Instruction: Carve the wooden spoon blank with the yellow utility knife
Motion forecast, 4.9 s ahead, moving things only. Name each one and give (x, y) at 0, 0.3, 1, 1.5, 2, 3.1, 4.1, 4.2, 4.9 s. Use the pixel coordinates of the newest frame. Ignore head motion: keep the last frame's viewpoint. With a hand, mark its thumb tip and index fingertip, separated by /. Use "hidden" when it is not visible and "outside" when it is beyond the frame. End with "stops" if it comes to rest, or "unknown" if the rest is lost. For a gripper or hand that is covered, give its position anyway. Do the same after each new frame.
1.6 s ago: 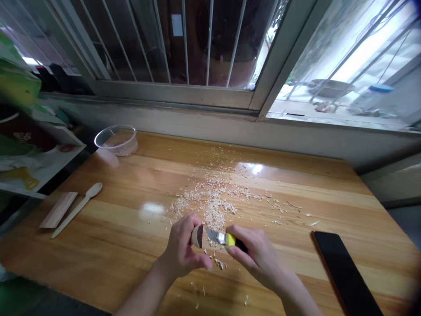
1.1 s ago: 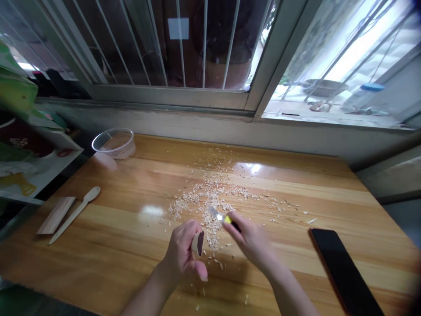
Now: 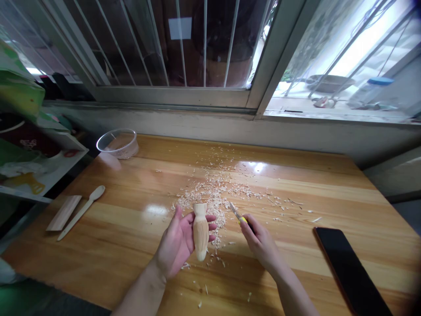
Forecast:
wooden spoon blank: (201, 233) (200, 231) (197, 229) (197, 229) (198, 228) (194, 222) (196, 224) stops
yellow and black utility knife: (243, 221) (242, 222) (221, 237) (222, 235) (223, 235) (222, 230) (224, 233) (225, 231) (227, 235)
left hand: (184, 205)/(209, 210) (199, 219)/(208, 212) (209, 235)/(204, 220) (207, 231)/(205, 228) (208, 234)/(206, 228) (207, 225)/(202, 221) (213, 228)/(206, 225) (212, 227)/(206, 226) (214, 231)/(210, 226)
right hand: (239, 221)/(243, 230) (237, 223)/(239, 231) (215, 244)/(218, 237) (215, 243)/(220, 234) (216, 243)/(222, 233) (216, 236)/(222, 230) (217, 240)/(222, 234) (218, 239)/(223, 232) (219, 242)/(225, 235)

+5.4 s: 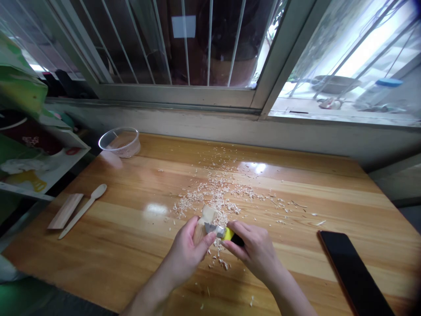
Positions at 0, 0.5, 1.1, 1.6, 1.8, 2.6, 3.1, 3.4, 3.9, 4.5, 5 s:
wooden spoon blank: (203, 226) (202, 226) (201, 223) (203, 223) (203, 222) (204, 217) (206, 212) (201, 217) (209, 231) (209, 208) (216, 221)
yellow and black utility knife: (230, 234) (229, 236) (227, 236) (227, 232) (227, 229) (225, 223) (228, 218) (246, 220) (236, 222) (228, 222) (236, 214)
left hand: (217, 232)/(213, 232) (218, 232)/(214, 225) (216, 231)/(211, 223) (215, 228)/(211, 228) (215, 224)/(210, 228) (215, 216)/(209, 223) (220, 214)/(212, 216) (215, 223)/(204, 218) (210, 226)/(210, 223) (212, 212)/(218, 215) (229, 248)/(226, 238)
right hand: (223, 240)/(228, 236) (222, 243)/(227, 237) (221, 242)/(228, 239) (220, 238)/(226, 236) (220, 234)/(227, 231) (219, 228)/(224, 223) (222, 221)/(225, 222) (243, 207)/(239, 224) (219, 218)/(222, 219) (215, 222)/(222, 224) (220, 207)/(222, 198)

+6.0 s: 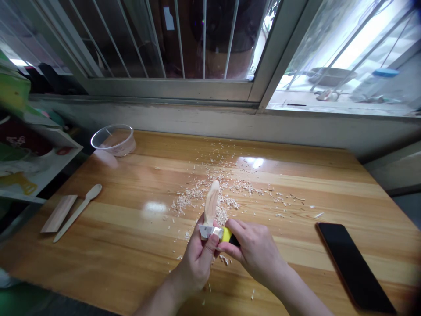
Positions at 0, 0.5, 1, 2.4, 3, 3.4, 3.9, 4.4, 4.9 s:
yellow and black utility knife: (227, 235) (226, 236) (223, 226) (220, 224) (221, 226) (222, 226) (223, 228) (223, 229) (221, 226)
left hand: (216, 234)/(220, 219) (213, 238)/(214, 215) (210, 226)/(211, 205) (208, 223)/(210, 208) (209, 226)/(212, 215) (209, 227)/(210, 217) (211, 229)/(214, 223) (211, 230)/(217, 226) (210, 226)/(215, 222)
right hand: (219, 244)/(232, 240) (219, 249)/(230, 243) (216, 232)/(228, 230) (213, 227)/(223, 228) (213, 233)/(223, 233) (213, 228)/(225, 230) (214, 231)/(227, 235) (215, 232)/(228, 237) (213, 229)/(224, 233)

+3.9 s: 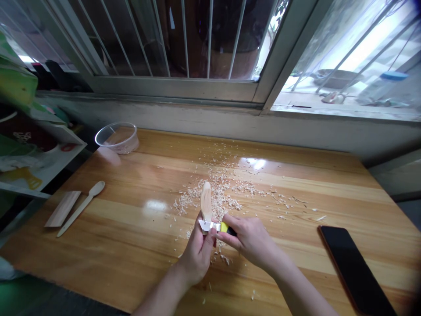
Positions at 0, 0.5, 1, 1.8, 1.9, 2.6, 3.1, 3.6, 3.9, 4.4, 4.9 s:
wooden spoon blank: (207, 205) (208, 207) (208, 205) (203, 206) (203, 207) (206, 203) (208, 218) (209, 217) (208, 222) (207, 225) (208, 226)
yellow and black utility knife: (225, 228) (225, 229) (223, 225) (221, 228) (221, 228) (240, 219) (240, 224) (232, 232) (240, 224) (236, 232) (237, 232)
left hand: (213, 228)/(216, 223) (214, 229)/(219, 226) (212, 226)/(217, 222) (210, 228)/(213, 222) (209, 227)/(211, 222) (196, 210)/(201, 221) (204, 209)/(198, 214) (216, 218)/(215, 215) (216, 224)/(215, 223) (221, 230)/(215, 228) (223, 230)/(217, 232)
right hand: (216, 231)/(229, 235) (217, 232)/(230, 237) (215, 228)/(225, 233) (213, 232)/(225, 236) (212, 231)/(223, 235) (238, 206)/(231, 217) (220, 228)/(225, 226) (215, 236)/(220, 234) (235, 227)/(237, 232) (229, 239)/(238, 238) (229, 238)/(236, 237)

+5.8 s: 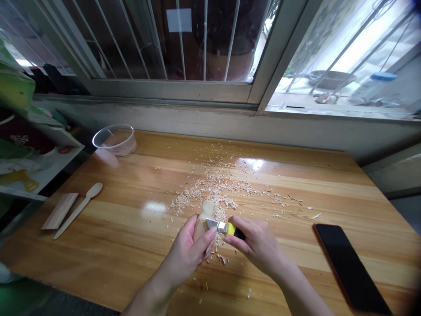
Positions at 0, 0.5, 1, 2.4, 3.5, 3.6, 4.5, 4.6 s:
wooden spoon blank: (202, 224) (202, 222) (203, 223) (204, 220) (203, 220) (204, 220) (205, 213) (205, 209)
yellow and black utility knife: (232, 229) (231, 230) (231, 230) (225, 226) (224, 223) (222, 227) (225, 223) (225, 221)
left hand: (217, 227)/(211, 232) (217, 225)/(210, 229) (213, 228)/(209, 234) (210, 224)/(209, 229) (210, 224)/(208, 225) (213, 229)/(212, 226) (208, 221)/(207, 229) (210, 218)/(209, 223)
right hand: (223, 236)/(233, 235) (222, 234)/(231, 238) (221, 236)/(231, 237) (217, 233)/(229, 232) (216, 226)/(226, 230) (215, 231)/(225, 237) (217, 227)/(227, 228) (216, 225)/(228, 227)

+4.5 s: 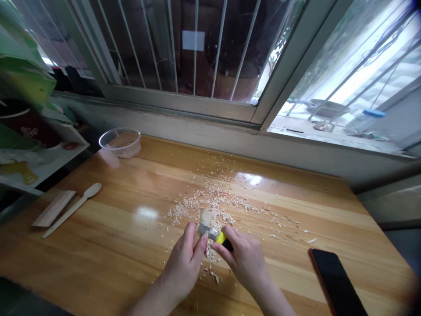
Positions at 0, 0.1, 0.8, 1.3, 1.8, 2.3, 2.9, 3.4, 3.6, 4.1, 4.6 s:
wooden spoon blank: (203, 226) (204, 222) (209, 203) (203, 194) (209, 182) (210, 186) (227, 197) (218, 185) (223, 186) stops
yellow and black utility knife: (222, 239) (222, 236) (236, 201) (231, 205) (223, 203) (249, 200) (249, 199) (232, 210) stops
left hand: (206, 235)/(203, 243) (208, 232)/(207, 237) (213, 205)/(212, 210) (186, 171)/(189, 180) unknown
right hand: (214, 242)/(224, 244) (213, 239)/(224, 243) (223, 194)/(222, 193) (215, 198)/(217, 199) (214, 194)/(216, 196) (234, 190)/(233, 191) (234, 191)/(239, 182) (227, 214)/(234, 210) (227, 216)/(235, 212) (226, 215)/(234, 212) (227, 215)/(236, 209)

